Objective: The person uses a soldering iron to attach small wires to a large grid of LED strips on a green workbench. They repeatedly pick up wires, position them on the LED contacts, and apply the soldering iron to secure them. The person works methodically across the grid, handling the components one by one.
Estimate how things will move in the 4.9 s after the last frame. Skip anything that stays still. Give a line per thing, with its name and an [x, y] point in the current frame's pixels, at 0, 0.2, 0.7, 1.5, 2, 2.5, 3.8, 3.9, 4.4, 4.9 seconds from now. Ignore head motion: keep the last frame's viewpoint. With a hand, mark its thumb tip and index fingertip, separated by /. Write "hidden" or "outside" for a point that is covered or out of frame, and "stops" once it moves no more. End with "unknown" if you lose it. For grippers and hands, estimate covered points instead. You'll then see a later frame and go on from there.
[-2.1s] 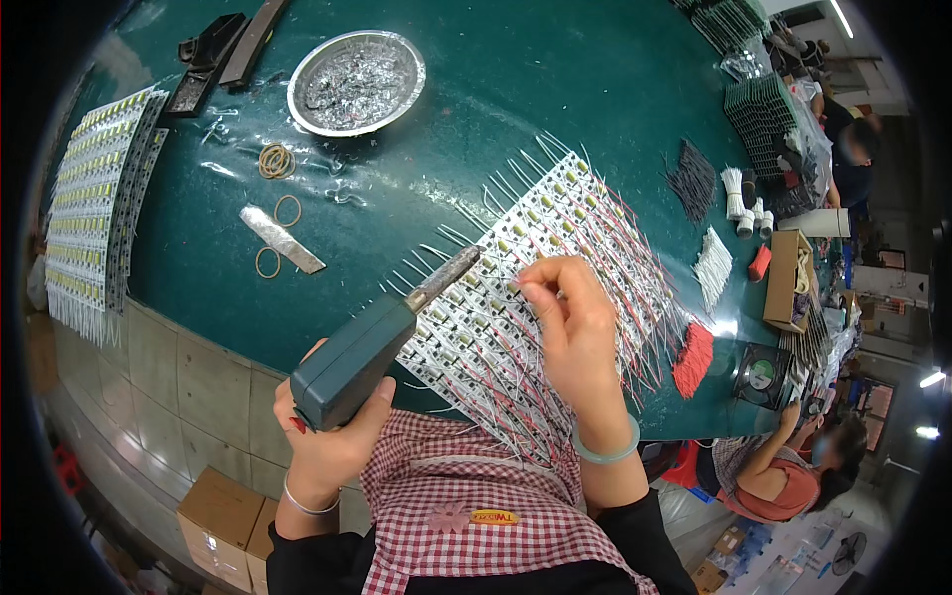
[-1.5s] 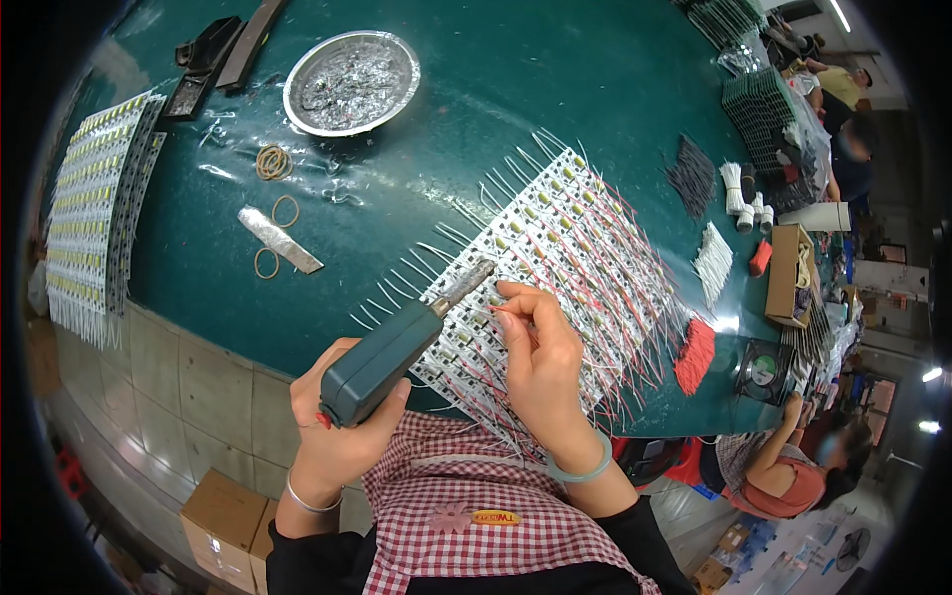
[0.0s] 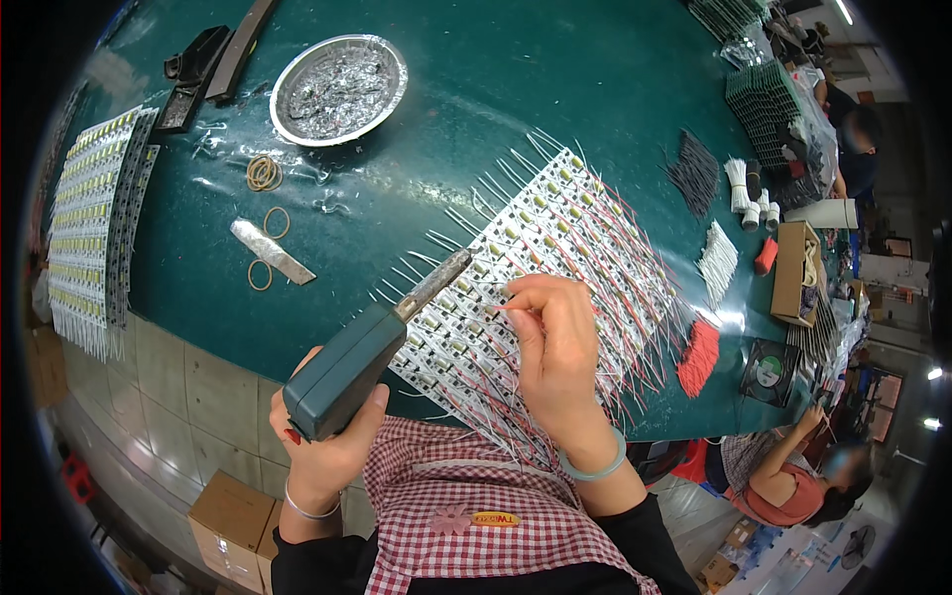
green soldering iron: [369, 344] [368, 346] [383, 356] [395, 358] [379, 359] [380, 360] [362, 360] [358, 359] [353, 359] [351, 364]
few short red wires: [503, 306] [504, 289] [493, 288] [494, 284] [493, 286] [491, 286] [490, 287] [492, 292] [473, 301] [483, 292]
left hand: [380, 393]/[355, 362] [377, 395]/[354, 363] [384, 399]/[368, 371] [395, 408]/[379, 364] [383, 401]/[365, 373] [382, 402]/[366, 375] [375, 414]/[346, 367] [371, 414]/[341, 370] stops
right hand: [511, 312]/[515, 303] [516, 301]/[519, 291] [511, 297]/[508, 282] [510, 302]/[506, 281] [509, 301]/[506, 281] [513, 306]/[506, 279] [508, 303]/[504, 280] [508, 312]/[503, 290] [499, 319]/[480, 296] [502, 312]/[490, 289]

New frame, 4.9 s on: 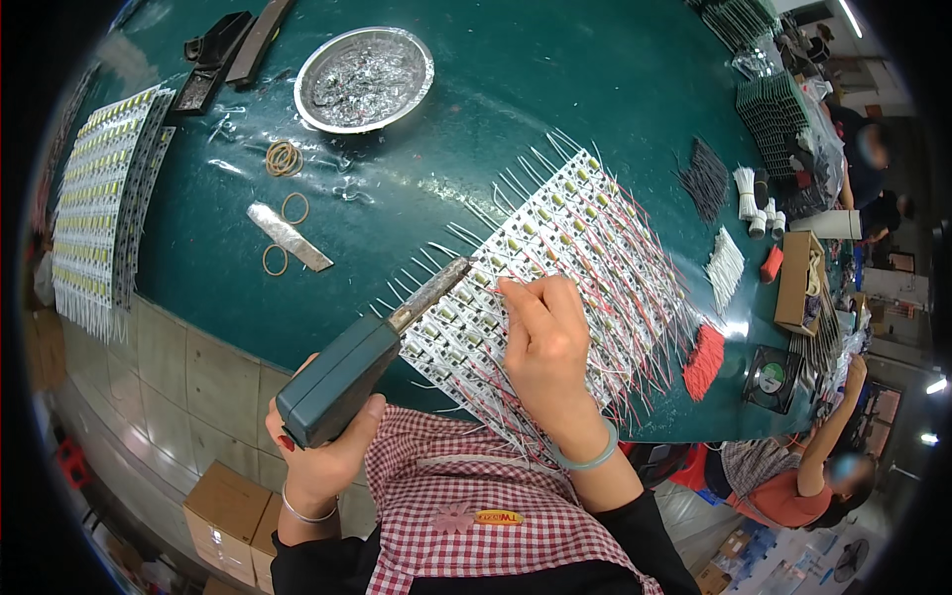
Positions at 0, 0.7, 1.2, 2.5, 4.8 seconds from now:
green soldering iron: [364, 353] [384, 363] [393, 366] [395, 367] [381, 366]
few short red wires: [498, 287] [516, 316] [512, 312] [501, 298] [524, 319]
left hand: [376, 403]/[350, 364] [387, 407]/[373, 378] [394, 403]/[379, 379] [394, 403]/[382, 384] [385, 409]/[368, 378]
right hand: [516, 307]/[505, 284] [516, 311]/[513, 296] [512, 310]/[512, 296] [507, 311]/[509, 292] [514, 311]/[514, 304]

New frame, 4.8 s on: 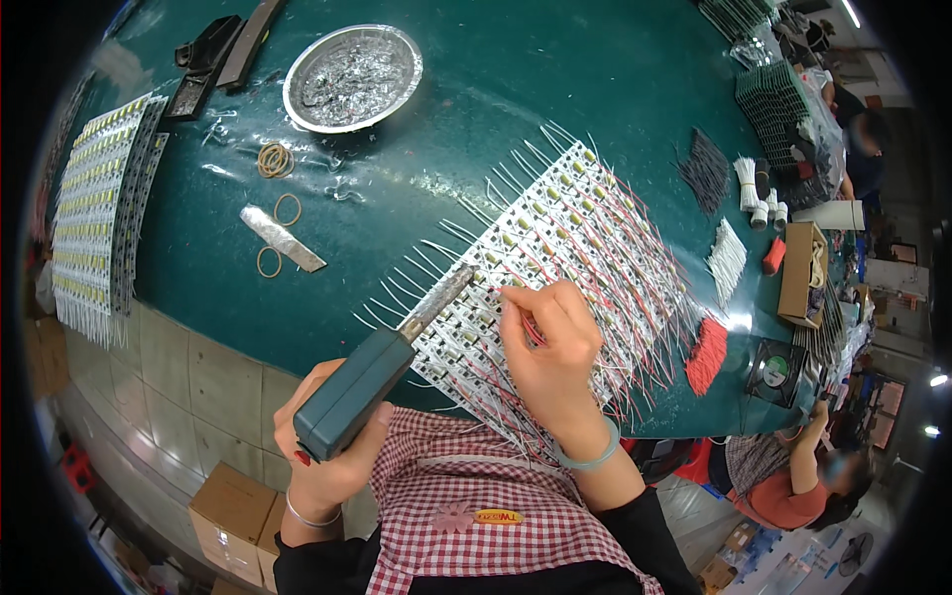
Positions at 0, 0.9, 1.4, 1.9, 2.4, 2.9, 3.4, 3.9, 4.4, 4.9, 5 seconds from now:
green soldering iron: [376, 366] [391, 368] [363, 367] [244, 260] [315, 347] [319, 356] [318, 352] [316, 353] [322, 369] stops
few short red wires: [521, 315] [516, 317] [514, 316] [515, 315] [550, 322] [467, 319] [485, 301] [470, 305] [482, 305] [474, 314] [473, 315]
left hand: [381, 410]/[364, 378] [392, 405]/[377, 384] [360, 401]/[340, 377] [267, 313]/[234, 278] [335, 401]/[297, 359] [339, 408]/[310, 370] [342, 403]/[316, 372] [343, 404]/[315, 371] [345, 417]/[313, 377] [350, 418]/[319, 377] [351, 415]/[321, 375]
right hand: [510, 308]/[510, 300] [507, 305]/[512, 308] [507, 302]/[514, 304] [505, 300]/[512, 302] [558, 335]/[562, 326] [479, 326]/[478, 318] [497, 315]/[489, 299] [487, 319]/[478, 301] [493, 316]/[489, 301] [487, 322]/[486, 313] [488, 320]/[486, 314]

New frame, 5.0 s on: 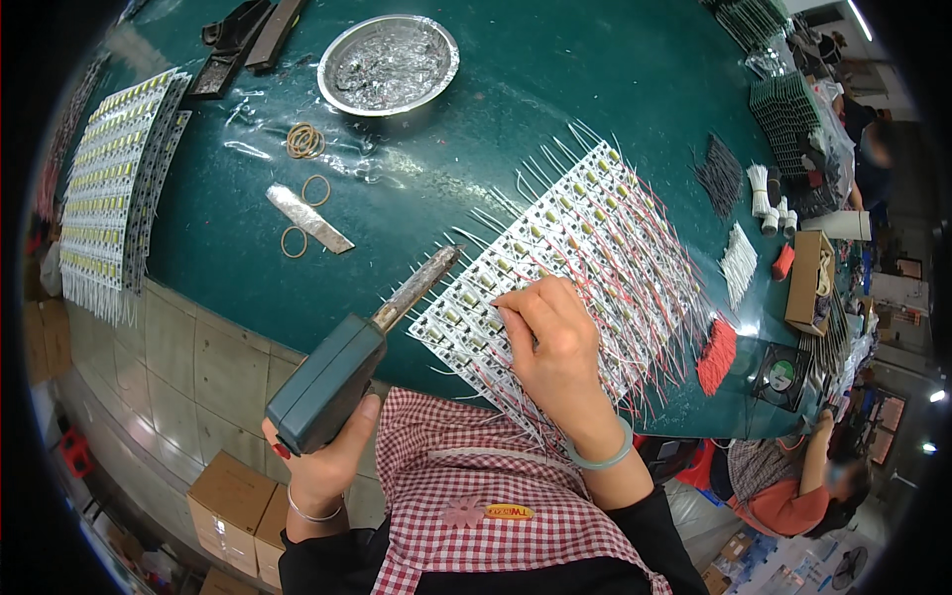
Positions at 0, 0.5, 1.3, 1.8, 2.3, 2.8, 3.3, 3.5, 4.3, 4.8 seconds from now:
green soldering iron: [350, 350] [368, 363] [389, 372] [395, 377] [406, 373] [392, 378] [371, 386] [370, 391] [389, 391] [376, 394]
few short red wires: [495, 305] [492, 298] [501, 299] [499, 297] [499, 296] [497, 296] [491, 325] [477, 320] [485, 312] [487, 312]
left hand: [370, 401]/[341, 359] [382, 407]/[362, 369] [395, 416]/[380, 384] [397, 413]/[387, 390] [403, 411]/[393, 395] [395, 415]/[383, 393] [381, 428]/[367, 399] [380, 432]/[366, 403] [392, 429]/[376, 406] [380, 429]/[365, 407]
right hand: [510, 311]/[509, 304] [503, 311]/[501, 300] [512, 308]/[509, 298] [511, 304]/[509, 296] [510, 303]/[507, 295] [511, 302]/[508, 294] [498, 333]/[504, 324] [486, 331]/[489, 326] [494, 322]/[496, 321] [494, 320]/[497, 319]

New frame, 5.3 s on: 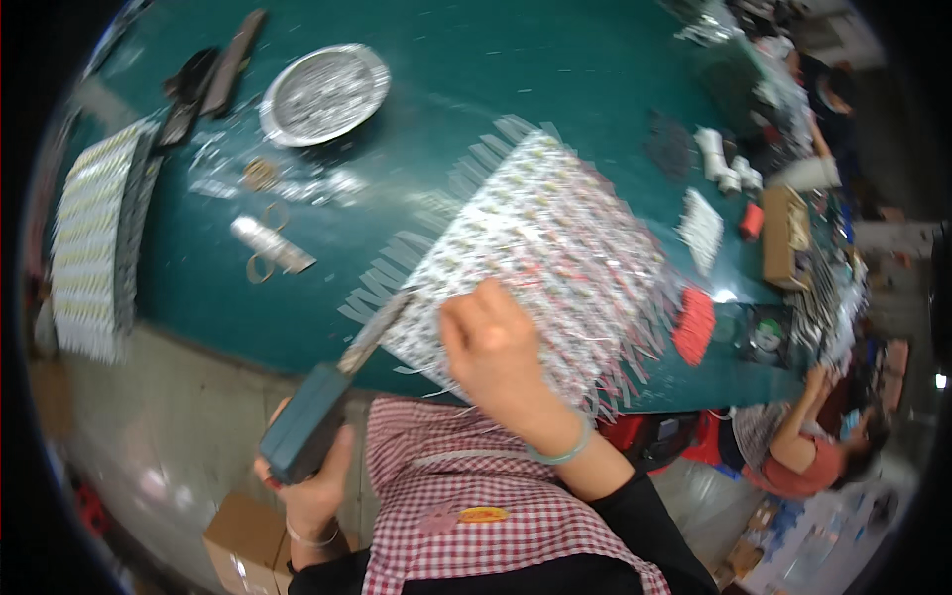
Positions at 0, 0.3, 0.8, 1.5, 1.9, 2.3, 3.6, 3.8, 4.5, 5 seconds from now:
green soldering iron: [324, 391] [301, 374] [290, 381] [307, 390] [304, 395] [303, 394] [346, 413] [349, 411] [342, 416] [349, 408]
few short red wires: hidden hidden [690, 303] [460, 346] [418, 323] [430, 321] [453, 344] stops
left hand: [338, 430]/[313, 406] [319, 418]/[297, 393] [317, 422]/[293, 399] [336, 430]/[308, 408] [331, 436]/[306, 413] [331, 435]/[306, 412] [356, 445]/[337, 427] stops
right hand: [449, 316]/[450, 319] [627, 309]/[629, 304] [692, 304]/[697, 302] [495, 358]/[487, 343] [458, 350]/[426, 316] [462, 353]/[434, 318] [447, 337]/[453, 341] stops

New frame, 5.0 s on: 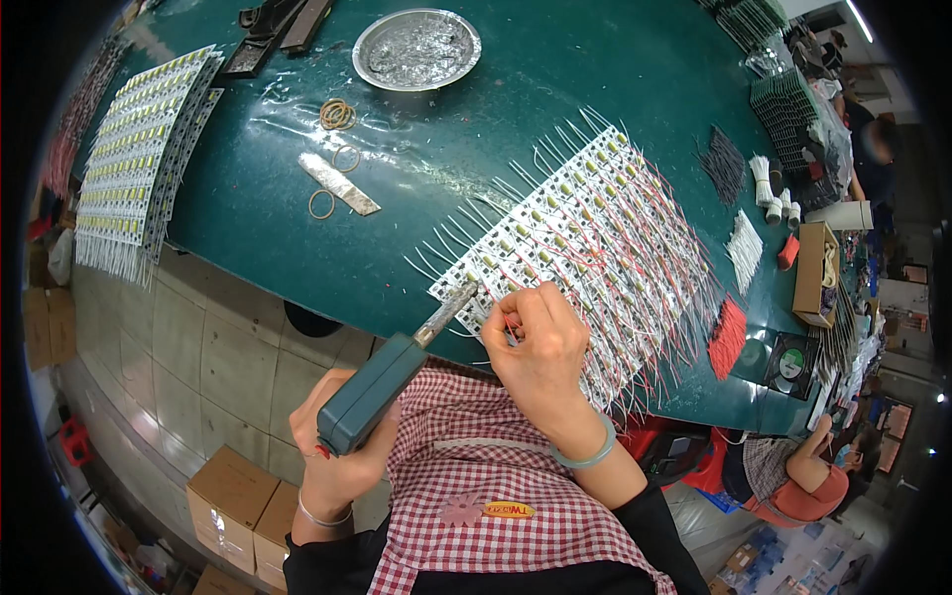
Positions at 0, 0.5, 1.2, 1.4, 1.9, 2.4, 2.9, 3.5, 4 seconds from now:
green soldering iron: [391, 367] [372, 367] [357, 371] [345, 370] [340, 372] [367, 387] [380, 383] [350, 384] [318, 339]
few short red wires: [512, 320] [511, 320] [514, 321] [504, 347] [465, 307] [473, 310] [484, 321] [485, 321] hidden
left hand: [393, 404]/[379, 387] [381, 408]/[365, 387] [369, 416]/[349, 387] [360, 415]/[339, 387] [356, 416]/[334, 388] [376, 424]/[357, 400] [381, 421]/[367, 401] [363, 424]/[346, 400] [338, 388]/[313, 361]
right hand: [503, 313]/[511, 316] [502, 313]/[511, 318] [537, 343]/[539, 336] [524, 358]/[520, 349] [480, 326]/[472, 304] [484, 317]/[486, 314] [483, 313]/[488, 317] [482, 312]/[486, 315] [495, 338]/[505, 328]

